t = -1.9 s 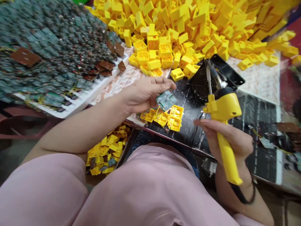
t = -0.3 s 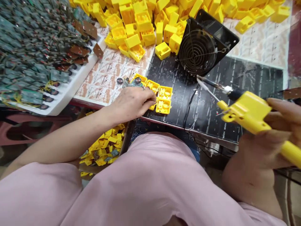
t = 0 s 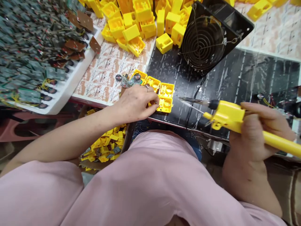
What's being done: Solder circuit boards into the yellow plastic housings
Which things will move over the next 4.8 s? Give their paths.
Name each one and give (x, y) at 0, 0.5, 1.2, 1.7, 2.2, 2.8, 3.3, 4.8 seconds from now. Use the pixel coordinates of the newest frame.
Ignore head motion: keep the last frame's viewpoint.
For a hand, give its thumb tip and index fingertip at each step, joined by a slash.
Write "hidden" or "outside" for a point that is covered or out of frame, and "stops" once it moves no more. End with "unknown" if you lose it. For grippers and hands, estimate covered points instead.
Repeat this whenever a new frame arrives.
yellow soldering gun: (238, 122) (206, 131) (204, 130) (200, 130) (205, 128) (210, 125) (202, 128) (203, 129)
left hand: (155, 103)/(155, 105) (156, 103)/(153, 107) (157, 104)/(152, 107) (157, 104)/(152, 107) (157, 104)/(152, 107) (155, 94)/(156, 98) (161, 94)/(156, 101) (159, 94)/(152, 100)
right hand: (245, 118)/(251, 104) (194, 128)/(199, 132) (197, 129)/(200, 134) (187, 130)/(196, 135) unknown

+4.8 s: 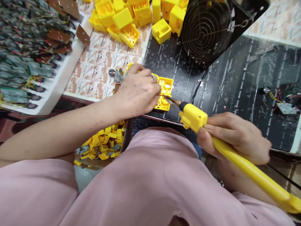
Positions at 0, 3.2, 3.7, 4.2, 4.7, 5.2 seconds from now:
yellow soldering gun: (205, 129) hidden hidden (218, 112) (254, 102) (240, 96)
yellow plastic housing: hidden (144, 85) (141, 86) (97, 113) hidden hidden
left hand: (157, 90)/(150, 97) (54, 160)/(68, 142) (116, 110)/(107, 91) (83, 118)/(86, 111) (114, 32)/(117, 27) (152, 77)/(155, 61)

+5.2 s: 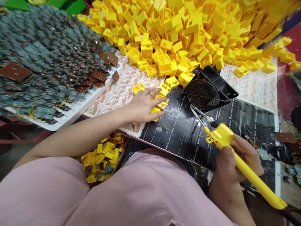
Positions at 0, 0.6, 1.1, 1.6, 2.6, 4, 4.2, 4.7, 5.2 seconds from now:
yellow soldering gun: (227, 146) (181, 105) (205, 127) (189, 133) (178, 127) (181, 105) (182, 105) (180, 108) (186, 116)
yellow plastic housing: hidden (154, 104) (153, 105) (153, 105) (153, 105) (173, 115) (174, 115) (172, 119) (178, 123)
yellow plastic housing: hidden (149, 114) (148, 113) (148, 113) (148, 128) (146, 131) stops
yellow plastic housing: (156, 114) (156, 130) (167, 132) (164, 133) (162, 133) stops
yellow plastic housing: (163, 102) (166, 106) (187, 128) (176, 134) (171, 137) stops
yellow plastic housing: (172, 82) (172, 82) (172, 82) (172, 82) (172, 82) (165, 88) (148, 94) (144, 111) (148, 114)
left hand: (162, 112)/(164, 100) (152, 137)/(156, 124) (165, 129)/(163, 124) (160, 135)/(167, 126) (146, 131)/(151, 116) (164, 93)/(165, 83) (152, 90)/(152, 92) (139, 104)/(146, 102) (155, 122)/(160, 104)
right hand: (217, 145)/(234, 137) (164, 118)/(167, 109) (188, 136)/(187, 129) (178, 141)/(177, 136) (164, 142)/(166, 132) (169, 119)/(169, 110) (167, 120)/(170, 110) (171, 119)/(169, 113) (173, 130)/(171, 119)

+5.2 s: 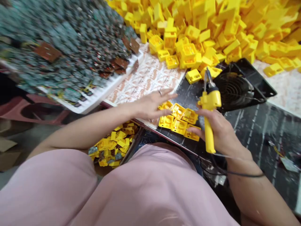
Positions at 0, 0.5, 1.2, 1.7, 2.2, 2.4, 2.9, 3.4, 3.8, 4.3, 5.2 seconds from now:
yellow soldering gun: (208, 111) (224, 137) (177, 125) (197, 124) (221, 138) (227, 138) (237, 140) (228, 141) (215, 145) (209, 144) (201, 148)
yellow plastic housing: (166, 106) (172, 109) stops
green wired circuit board: hidden hidden (152, 96) (146, 112) (143, 106) (142, 106) (139, 108) hidden hidden hidden hidden
left hand: (171, 114)/(177, 97) (159, 67)/(146, 57) (151, 98)/(146, 96) (143, 109)/(143, 105) (144, 105)/(143, 105) (142, 104)/(143, 104) (143, 102)/(144, 100) (144, 96)/(145, 97) (157, 119)/(157, 122) (156, 117)/(155, 118) (155, 120)/(154, 122)
right hand: (190, 125)/(191, 113) (201, 138)/(205, 133) (162, 134)/(164, 127) (178, 128)/(180, 127) (215, 149)/(243, 121) (220, 142)/(236, 123) (267, 153)/(243, 128) (242, 153)/(238, 128) (206, 147)/(227, 135) (202, 145)/(215, 134) (192, 149)/(200, 153)

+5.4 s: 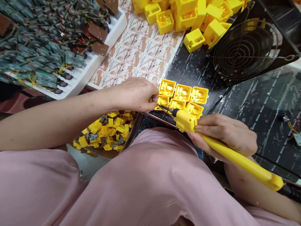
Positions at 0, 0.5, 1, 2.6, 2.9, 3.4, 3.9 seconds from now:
yellow soldering gun: (195, 129) (206, 123) (200, 125) (199, 123) (201, 121) (204, 122) (206, 126)
left hand: (149, 103)/(150, 105) (151, 103)/(149, 104) (151, 103)/(150, 104) (153, 95)/(152, 96) (154, 95)/(154, 95) (155, 94)/(154, 96) (155, 98)/(154, 105)
right hand: (187, 129)/(195, 136) (200, 123)/(206, 131) (191, 127)/(196, 131) (190, 125)/(198, 131) (190, 122)/(196, 129) (193, 124)/(203, 116) (197, 128)/(207, 119)

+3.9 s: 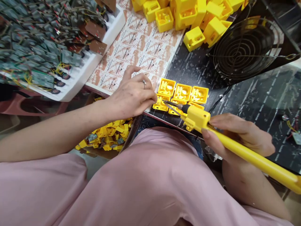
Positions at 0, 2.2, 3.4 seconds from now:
yellow soldering gun: (207, 126) (226, 110) (262, 113)
left hand: (154, 98)/(153, 104) (156, 45)/(149, 43) (152, 81)/(153, 85)
right hand: (198, 128)/(208, 119) (205, 116)/(224, 87) (259, 135)/outside

